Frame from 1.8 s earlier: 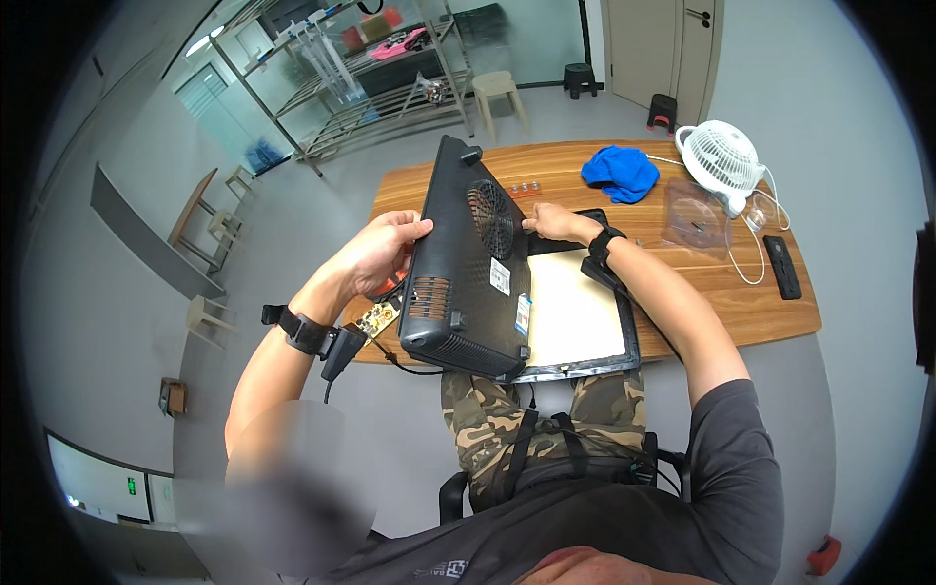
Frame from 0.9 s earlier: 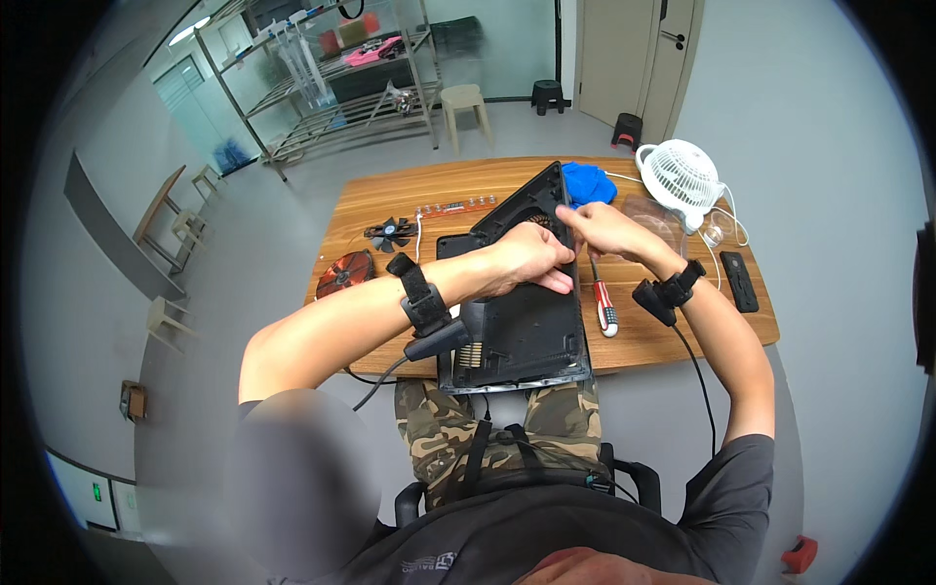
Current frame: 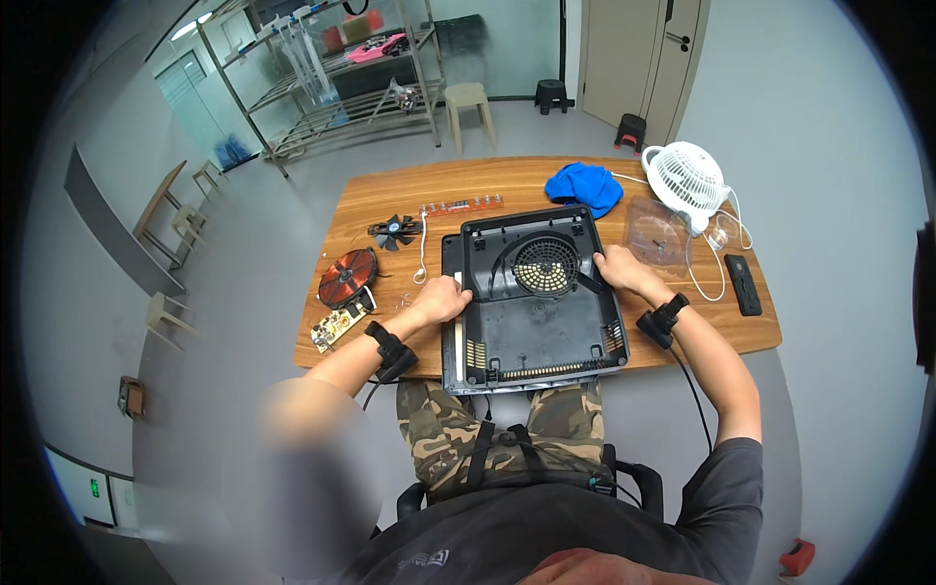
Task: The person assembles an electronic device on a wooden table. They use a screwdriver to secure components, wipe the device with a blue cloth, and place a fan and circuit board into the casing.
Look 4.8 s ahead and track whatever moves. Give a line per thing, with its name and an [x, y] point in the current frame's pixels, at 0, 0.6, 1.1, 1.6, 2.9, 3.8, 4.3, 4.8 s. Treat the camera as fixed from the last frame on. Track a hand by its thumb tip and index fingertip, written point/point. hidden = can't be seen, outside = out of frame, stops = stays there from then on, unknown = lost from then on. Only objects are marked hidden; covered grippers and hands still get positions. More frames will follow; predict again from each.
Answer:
black plastic cooker casing: [538, 297] [518, 301] [519, 304] [518, 304] stops
left hand: [468, 291]/[455, 304] [445, 294]/[435, 311] [451, 303]/[433, 314] [454, 307]/[437, 313] [452, 301]/[438, 310] [421, 247]/[402, 248] [431, 216]/[431, 204] [437, 215]/[435, 208]
right hand: [592, 253]/[605, 264] [573, 260]/[587, 269] [575, 265]/[584, 270] [577, 267]/[585, 273] [577, 265]/[584, 271] [575, 266]/[584, 276] [579, 276]/[592, 290] [580, 276]/[592, 293]

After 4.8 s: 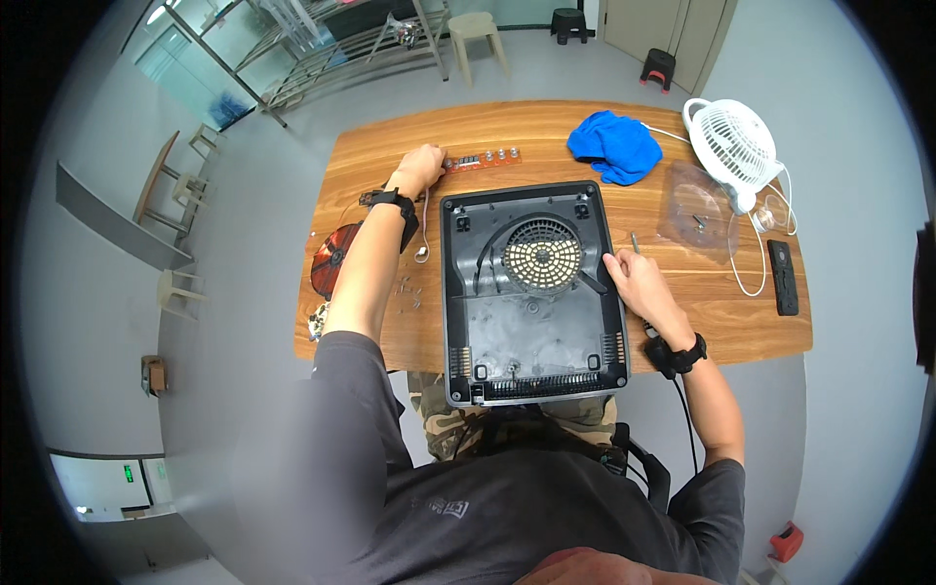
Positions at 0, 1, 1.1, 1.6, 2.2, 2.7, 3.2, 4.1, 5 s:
round copper induction coil: [336, 259] [336, 259] [336, 259] [336, 259] [336, 259] [345, 256] [352, 251] [374, 249] [419, 194]
yellow main circuit board: [317, 320] [317, 320] [317, 320] [317, 320] [317, 320] [316, 324] [322, 323] [349, 336] [397, 311]
narrow red control board with white cable: [480, 159] [473, 180] [478, 179] [461, 186] stops
black power cord: [338, 361] [338, 361] [338, 361] [338, 361] [338, 361] [338, 361] [338, 361] [373, 366] [396, 367]
left hand: [442, 170]/[439, 162] [431, 168]/[433, 168] [439, 167]/[441, 166] [419, 177]/[418, 173] [305, 321]/[305, 310] [335, 341]/[320, 320] [341, 338]/[323, 320] [351, 350]/[333, 329] [382, 323]/[364, 297]
right hand: [608, 257]/[620, 275] [610, 251]/[619, 262] [613, 251]/[623, 262] [613, 241]/[632, 253] [409, 228]/[417, 208] [375, 224]/[396, 218] [379, 227]/[390, 235] [410, 219]/[406, 227] [480, 163]/[475, 175]

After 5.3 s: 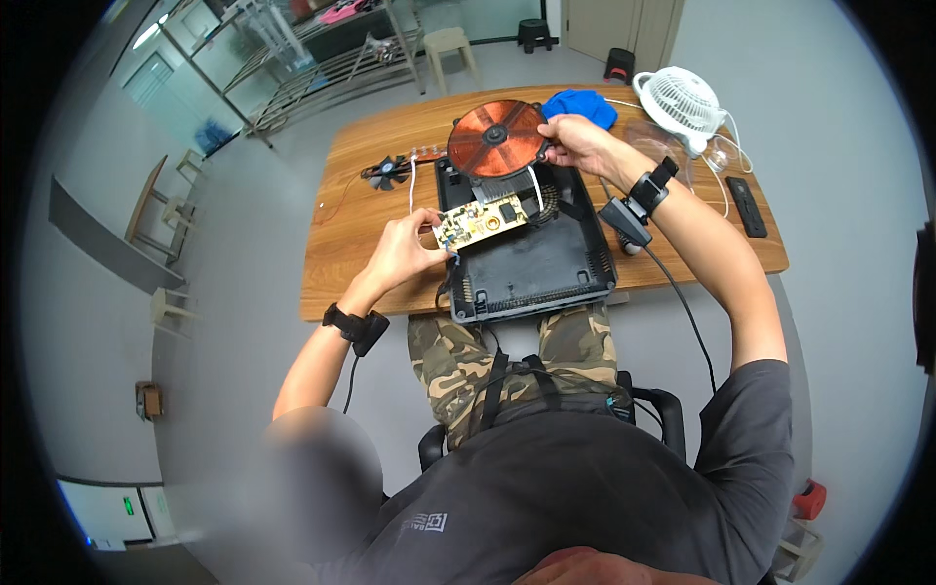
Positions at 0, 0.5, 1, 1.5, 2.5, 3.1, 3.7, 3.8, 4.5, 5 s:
round copper induction coil: [497, 136] [539, 161] [529, 175] [526, 180] [529, 192] stops
yellow main circuit board: [480, 222] [515, 236] [520, 246] [528, 250] stops
black power cord: [442, 291] [445, 297] [443, 299] [441, 303] [437, 303] [445, 297] [445, 297] [450, 297] [455, 304] [484, 318]
left hand: [450, 249]/[437, 224] [477, 266]/[465, 237] [480, 275]/[468, 248] [485, 281]/[476, 251] [493, 282]/[486, 251] [478, 235]/[476, 226] [453, 262]/[450, 261] [452, 282]/[452, 276] [458, 308]/[454, 293] [488, 320]/[472, 314]
right hand: [541, 125]/[537, 132] [580, 156]/[580, 161] [568, 168]/[572, 174] [567, 172]/[569, 176] [566, 183]/[569, 187] [566, 190]/[577, 195] [564, 192]/[582, 196] [563, 191]/[582, 195] [562, 230]/[581, 227] [528, 250]/[535, 240]

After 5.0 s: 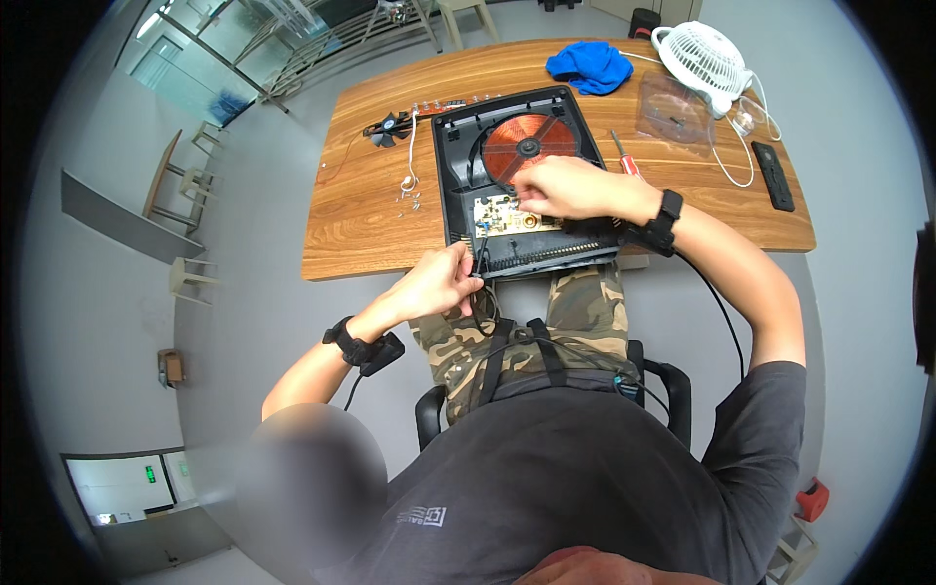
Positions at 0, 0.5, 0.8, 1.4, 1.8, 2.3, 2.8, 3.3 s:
left hand: [480, 283]/[463, 276] [488, 279]/[467, 279] [490, 283]/[466, 278] [492, 295]/[468, 288] [492, 302]/[466, 301] [464, 212]/[451, 210] [476, 209]/[478, 202] [474, 237]/[477, 226]
right hand: [525, 208]/[534, 197] [478, 235]/[489, 225] [479, 238]/[489, 231] [476, 247]/[485, 244] [480, 248]/[490, 240] [529, 165]/[542, 158] [571, 148]/[582, 134] [586, 219]/[593, 207]

